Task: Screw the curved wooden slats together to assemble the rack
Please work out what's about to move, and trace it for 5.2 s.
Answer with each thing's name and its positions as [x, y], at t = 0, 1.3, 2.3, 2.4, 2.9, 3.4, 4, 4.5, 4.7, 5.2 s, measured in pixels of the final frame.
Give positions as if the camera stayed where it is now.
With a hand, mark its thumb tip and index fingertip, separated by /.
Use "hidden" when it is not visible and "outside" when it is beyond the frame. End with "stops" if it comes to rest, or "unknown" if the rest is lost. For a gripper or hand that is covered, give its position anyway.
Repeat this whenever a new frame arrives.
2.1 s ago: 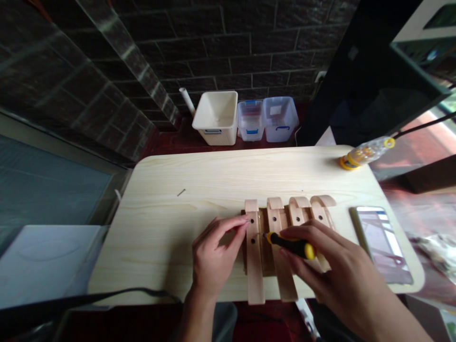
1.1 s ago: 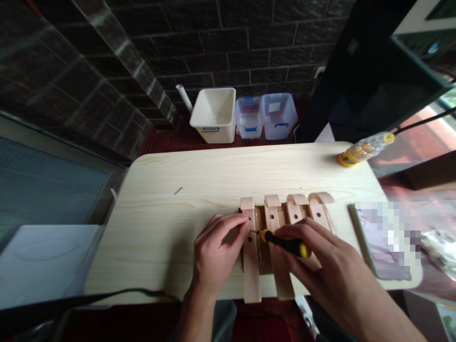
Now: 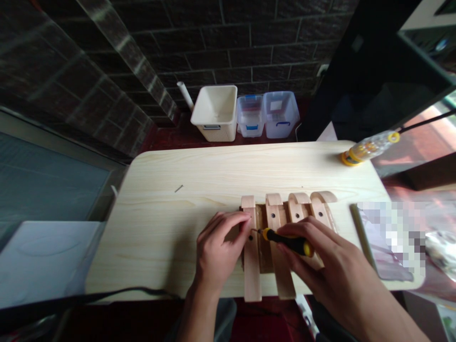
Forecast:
yellow and black screwdriver: [284, 240] [284, 239] [283, 238] [282, 238] [283, 237] [283, 236] [306, 225] [309, 220] [306, 219] [304, 224]
partly assembled wooden rack: [298, 226] [298, 226] [298, 226] [298, 226] [298, 226] [298, 226] [298, 226] [298, 226] [298, 226] [292, 238]
right hand: [286, 246]/[278, 240] [286, 243]/[279, 239] [285, 240]/[280, 237] [285, 239]/[279, 237] [284, 240]/[278, 237] [284, 239]/[280, 236] [315, 236]/[313, 229] [326, 229]/[320, 224] [318, 228]/[313, 223] [260, 221]/[250, 218]

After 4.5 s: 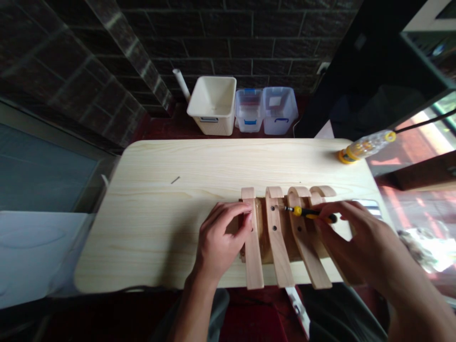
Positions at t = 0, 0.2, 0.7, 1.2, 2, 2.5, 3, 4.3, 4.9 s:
curved wooden slat: [253, 238] [252, 239] [252, 241] [250, 243] [252, 240] [248, 242] [241, 240] [255, 244] [255, 244]
small dark screw: hidden hidden hidden hidden hidden [250, 213] [254, 216] [274, 212] [271, 210]
left hand: [247, 215]/[253, 213] [247, 215]/[254, 212] [247, 216]/[254, 211] [245, 216]/[251, 209] [250, 215]/[242, 213] [246, 217]/[236, 209] [244, 225]/[241, 206] [255, 232]/[258, 214] [252, 235]/[255, 208]
right hand: [324, 221]/[319, 217] [318, 220]/[313, 216] [262, 212]/[251, 209] [258, 215]/[247, 213] [253, 216]/[245, 214] [257, 216]/[249, 214] [265, 217]/[256, 216] [289, 213]/[276, 214] [285, 213]/[274, 213]

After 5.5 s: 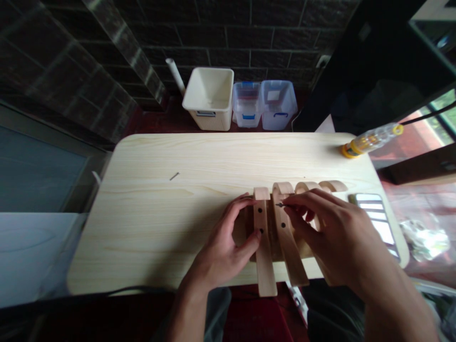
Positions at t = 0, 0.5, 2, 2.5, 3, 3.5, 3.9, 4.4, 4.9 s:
small dark screw: [280, 205] [341, 192] [259, 210] [254, 211] [254, 211] [253, 211] hidden hidden hidden
right hand: [293, 208]/[282, 207] [357, 207]/[353, 199] [267, 218]/[258, 219] [261, 217]/[252, 221] [259, 217]/[249, 217] [262, 214]/[250, 212] [257, 214]/[249, 213] [262, 217]/[251, 211] [273, 224]/[254, 217]

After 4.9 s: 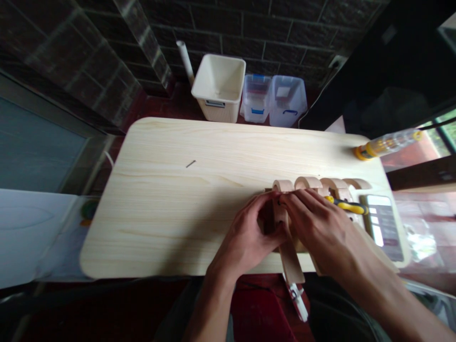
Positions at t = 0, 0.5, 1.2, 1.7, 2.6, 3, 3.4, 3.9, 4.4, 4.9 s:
yellow and black screwdriver: [339, 204] [339, 204] [339, 204] [339, 204] [334, 202] [340, 208] [330, 209] [330, 209] [325, 206] [325, 204]
left hand: [283, 226]/[280, 193] [283, 226]/[280, 193] [282, 225]/[280, 193] [281, 224]/[284, 196] [283, 207]/[285, 199] stops
right hand: [299, 215]/[279, 208] [297, 212]/[280, 212] [292, 210]/[276, 207] [307, 209]/[297, 206] [350, 209]/[342, 200] [361, 218]/[347, 208] [349, 215]/[332, 205] [349, 217]/[332, 205] [328, 216]/[319, 184] [328, 214]/[316, 183]

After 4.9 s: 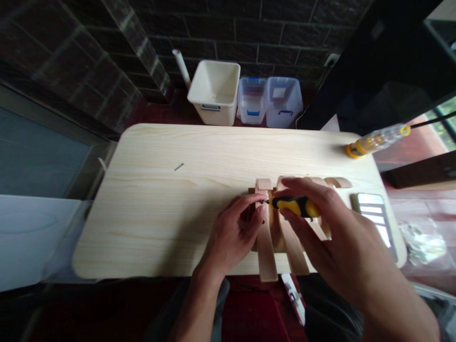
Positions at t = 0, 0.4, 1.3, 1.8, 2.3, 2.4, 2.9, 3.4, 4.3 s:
yellow and black screwdriver: [291, 204] [291, 205] [293, 204] [291, 204] [283, 197] [281, 198] [276, 198] [275, 197] [271, 200]
right hand: [293, 215]/[278, 184] [293, 216]/[277, 185] [294, 214]/[279, 184] [292, 216]/[276, 185] [282, 218]/[270, 177] [287, 220]/[274, 172] [281, 216]/[263, 181] [286, 216]/[264, 177] [278, 221]/[259, 190]

